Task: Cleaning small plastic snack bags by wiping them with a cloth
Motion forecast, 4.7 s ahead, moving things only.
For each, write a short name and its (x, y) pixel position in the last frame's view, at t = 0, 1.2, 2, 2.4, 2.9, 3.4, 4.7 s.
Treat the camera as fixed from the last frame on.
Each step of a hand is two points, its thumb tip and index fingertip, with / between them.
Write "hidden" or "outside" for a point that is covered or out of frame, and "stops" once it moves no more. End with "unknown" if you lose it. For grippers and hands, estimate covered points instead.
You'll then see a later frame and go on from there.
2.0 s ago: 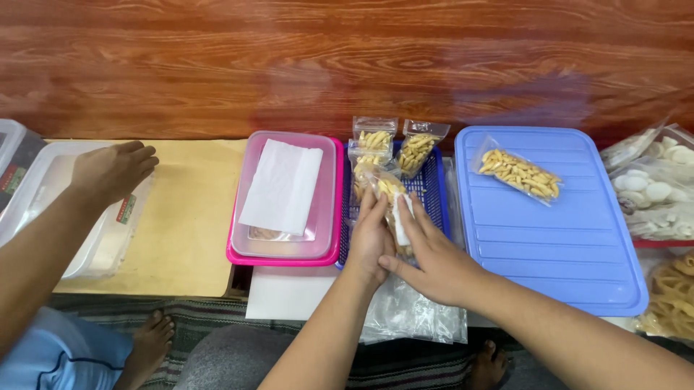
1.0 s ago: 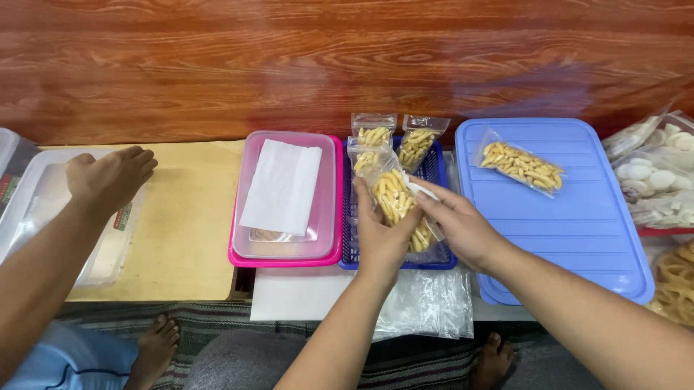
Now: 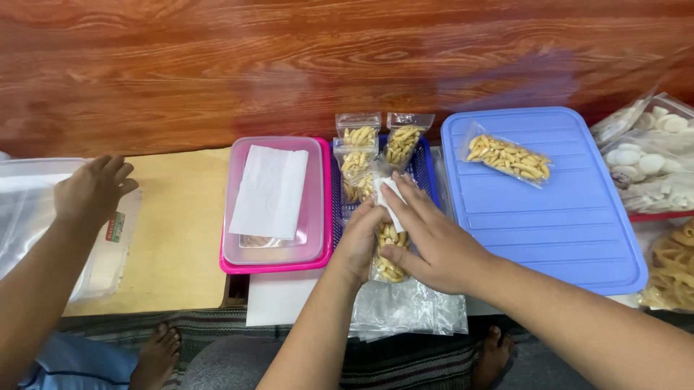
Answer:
white wiping cloth: (389, 202) (425, 188) (448, 161) (437, 169) (398, 186) (392, 188) (494, 205)
small clear bag of yellow snacks: (389, 238) (410, 215) (405, 209) (399, 214) (404, 233) (399, 231) (536, 242)
left hand: (390, 218)/(396, 196) (447, 224)/(401, 168) (434, 197)/(354, 153) (411, 201)/(385, 167) (389, 185)/(400, 171) (371, 184)/(394, 178) (474, 246)/(466, 222)
right hand: (380, 253)/(382, 188) (425, 211)/(414, 199) (427, 178)/(429, 166) (418, 173)/(424, 170) (383, 218)/(394, 163) (380, 216)/(391, 168) (506, 207)/(486, 202)

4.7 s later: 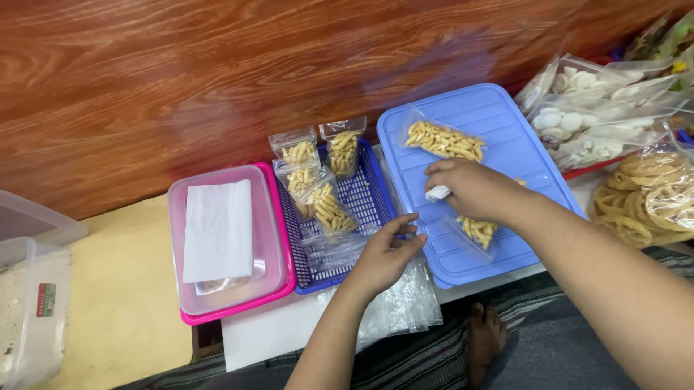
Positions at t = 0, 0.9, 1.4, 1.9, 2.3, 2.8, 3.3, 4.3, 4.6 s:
white wiping cloth: (437, 193) (443, 192) (356, 209) (339, 215) (340, 206) (356, 151) (364, 175) (356, 189) (361, 178)
small clear bag of yellow snacks: (483, 220) (472, 160) stops
small clear bag of yellow snacks: (327, 207) (327, 207) (327, 207) (320, 198) (327, 194) (328, 184) (328, 201) (349, 216) (343, 212)
left hand: (425, 238)/(416, 216) (410, 236)/(406, 220) (312, 222)/(304, 207) (305, 192)/(288, 193) (311, 191)/(311, 194) (296, 180)/(297, 178) (363, 214)/(298, 166) (350, 238)/(330, 166) (343, 234)/(319, 159)
right hand: (449, 193)/(429, 192) (441, 198)/(435, 194) (355, 212)/(360, 218) (334, 215)/(345, 219) (336, 204)/(348, 210) (341, 167)/(338, 154) (341, 193)/(343, 176) (349, 208)/(341, 201) (347, 185)/(345, 183)

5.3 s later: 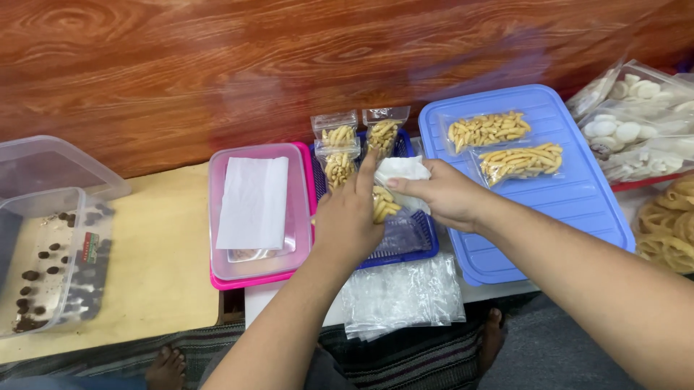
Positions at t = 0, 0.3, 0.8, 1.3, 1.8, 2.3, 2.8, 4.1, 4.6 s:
white wiping cloth: (402, 175) (402, 189) (406, 171) (367, 180) (363, 173) (366, 180) (358, 185) (369, 189) (378, 169)
small clear bag of yellow snacks: (382, 203) (378, 202) (376, 196) (368, 214) (371, 219) (380, 228) (365, 226) (361, 221) (381, 228)
left hand: (375, 222)/(373, 150) (371, 220)/(368, 149) (402, 202)/(377, 143) (348, 158)/(358, 168) (335, 161)/(386, 164) (332, 168)/(374, 167) (328, 162)/(381, 169) (328, 159)/(374, 166) (368, 157)/(408, 180)
right hand: (381, 179)/(380, 177) (395, 204)/(401, 211) (408, 145)/(382, 160) (360, 197)/(349, 171) (352, 219)/(351, 167) (352, 226)/(351, 171) (342, 250)/(344, 181) (342, 260)/(363, 184) (375, 183)/(364, 168)

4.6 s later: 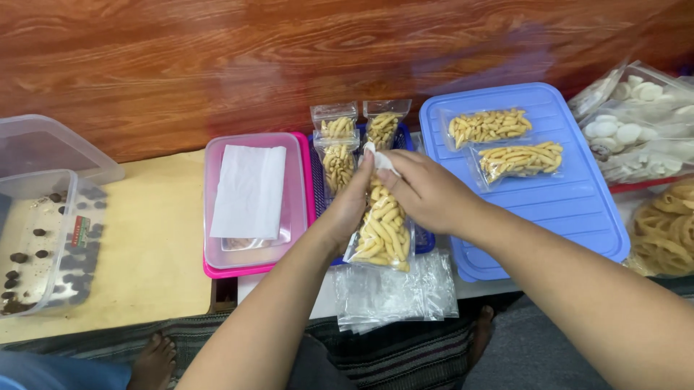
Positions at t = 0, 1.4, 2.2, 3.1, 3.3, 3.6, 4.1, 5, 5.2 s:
white wiping cloth: (381, 160) (396, 166) (418, 165) (406, 185) (402, 170) (403, 164) (395, 154) (399, 159) (402, 173)
small clear bag of yellow snacks: (382, 220) (373, 187) (380, 193) (380, 192) (380, 190) (382, 190) (372, 185) (368, 182) (360, 179)
left hand: (371, 148)/(410, 173) (411, 194)/(381, 162) (420, 206)/(379, 172) (410, 210)/(373, 171) (408, 208)/(371, 170) (409, 203)/(372, 166) (403, 194)/(370, 161) (395, 186)/(371, 156) (376, 170)/(362, 157)
right hand: (377, 175)/(366, 159) (395, 152)/(385, 165) (403, 180)/(406, 153) (409, 191)/(399, 178) (407, 175)/(398, 155) (392, 193)/(406, 133) (394, 178)/(411, 121) (390, 182)/(402, 116) (396, 194)/(389, 141)

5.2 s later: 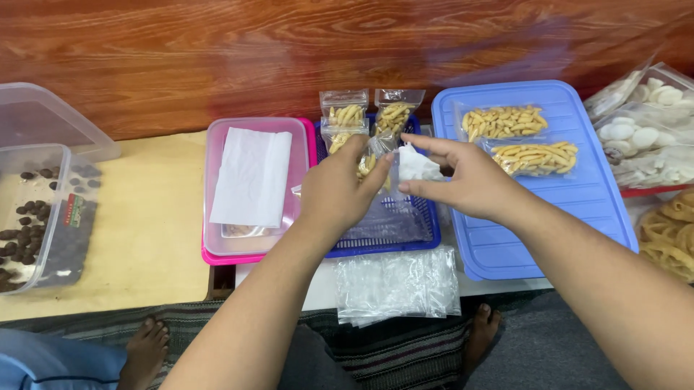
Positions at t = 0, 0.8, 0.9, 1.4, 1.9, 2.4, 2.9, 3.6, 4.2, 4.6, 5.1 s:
white wiping cloth: (416, 166) (412, 163) (409, 164) (412, 174) (399, 150) (414, 156) (395, 148) (378, 142) (372, 157) (379, 150) (371, 165)
small clear bag of yellow snacks: (372, 170) (378, 180) (376, 180) (376, 187) (373, 190) (379, 181) (380, 184) (379, 201) (380, 205) (387, 215) (367, 193)
left hand: (391, 161)/(374, 147) (379, 148)/(374, 150) (374, 148)/(371, 147) (377, 153)/(376, 157) (375, 148)/(378, 154) (374, 143)/(377, 148) (371, 142)/(377, 148) (382, 162)/(387, 146) (350, 145)/(399, 154) (370, 148)/(401, 147) (335, 132)/(387, 136)
right hand: (409, 188)/(405, 132) (404, 186)/(398, 126) (406, 190)/(398, 124) (407, 205)/(396, 135) (402, 196)/(407, 106) (403, 180)/(409, 122) (395, 170)/(394, 154) (385, 180)/(383, 152) (383, 165)/(369, 143) (369, 188)/(370, 152) (346, 235)/(369, 152)

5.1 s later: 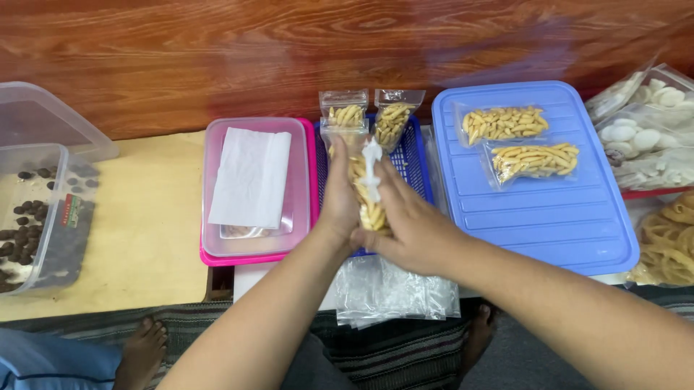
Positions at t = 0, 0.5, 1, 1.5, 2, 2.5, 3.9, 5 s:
white wiping cloth: (372, 168) (392, 179) (488, 175) (538, 179) (496, 160) (373, 159) (412, 109) (420, 145)
small clear bag of yellow snacks: (368, 195) (367, 182) (476, 192) (509, 187) (506, 191) (538, 184) stops
small clear bag of yellow snacks: (337, 149) (337, 149) (337, 149) (337, 149) (337, 149) (347, 148) (387, 140) (401, 176)
left hand: (336, 134)/(389, 138) (342, 143)/(343, 130) (491, 224)/(474, 180) (471, 236)/(473, 208) (429, 204)/(421, 184) (359, 171)/(319, 135) (371, 122)/(371, 117) (394, 203)/(402, 112)
right hand: (347, 238)/(370, 155) (371, 249)/(382, 193) (506, 238)/(482, 185) (542, 208)/(533, 174) (512, 173)/(499, 158) (377, 149)/(385, 157) (423, 105)/(417, 126) (408, 143)/(404, 146)

